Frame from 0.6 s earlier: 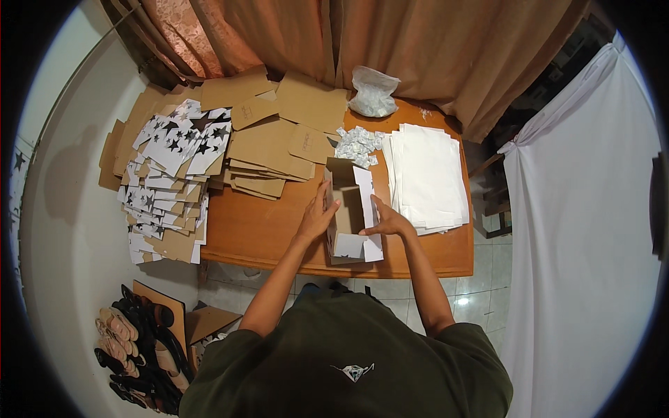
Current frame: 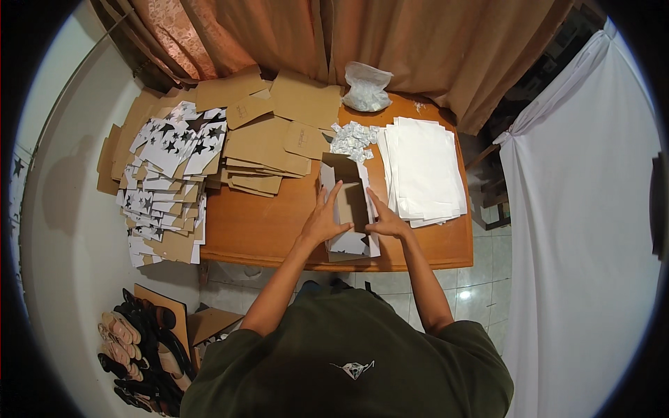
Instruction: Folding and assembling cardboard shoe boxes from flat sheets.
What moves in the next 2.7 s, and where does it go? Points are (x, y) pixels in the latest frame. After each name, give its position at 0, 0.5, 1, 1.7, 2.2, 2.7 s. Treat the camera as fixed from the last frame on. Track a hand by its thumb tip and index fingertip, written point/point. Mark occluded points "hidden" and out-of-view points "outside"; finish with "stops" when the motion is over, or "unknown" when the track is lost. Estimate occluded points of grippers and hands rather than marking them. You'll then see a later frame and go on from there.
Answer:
white cardboard shoe box with black stars: (349, 209) (347, 209) (343, 212) (343, 214) (342, 215) (339, 218)
left hand: (350, 224)/(338, 181) (344, 249)/(342, 203) (345, 252)/(340, 207) (349, 264)/(337, 211) (310, 182)/(300, 161) (288, 194)/(288, 182)
right hand: (364, 230)/(368, 187) (358, 220)/(367, 192) (348, 223)/(358, 193) (343, 225)/(355, 195) (349, 230)/(358, 191) (382, 207)/(389, 207)

